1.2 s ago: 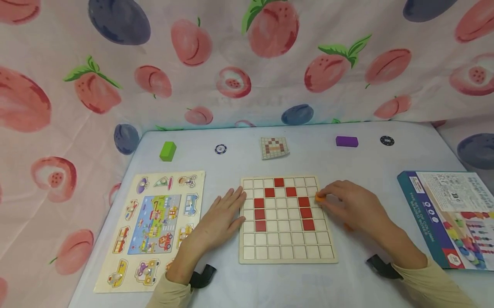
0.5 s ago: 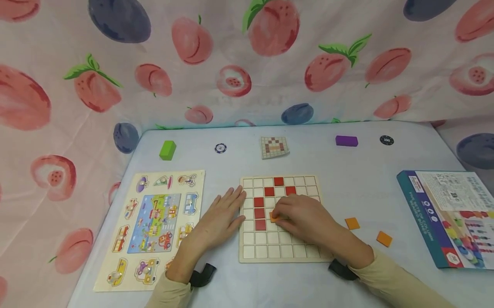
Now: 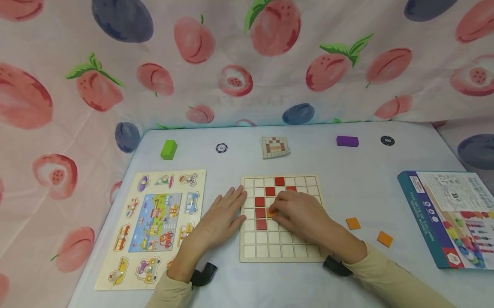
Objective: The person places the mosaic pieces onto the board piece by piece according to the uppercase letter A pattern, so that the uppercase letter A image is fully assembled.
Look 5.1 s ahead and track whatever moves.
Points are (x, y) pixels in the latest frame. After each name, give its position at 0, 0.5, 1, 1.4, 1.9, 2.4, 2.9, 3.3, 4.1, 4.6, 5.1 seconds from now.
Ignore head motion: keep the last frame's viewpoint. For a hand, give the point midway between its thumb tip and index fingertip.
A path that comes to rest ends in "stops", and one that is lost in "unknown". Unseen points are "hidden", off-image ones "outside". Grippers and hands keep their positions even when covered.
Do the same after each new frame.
orange square mosaic tile: (353, 223) (353, 223) (353, 223) (353, 224) (352, 224) (328, 220) (291, 218) (283, 213) stops
right hand: (273, 216) (292, 210) (339, 219) (349, 225) (350, 226) (326, 222) (290, 219) (284, 215) (311, 221) (359, 235) (377, 238)

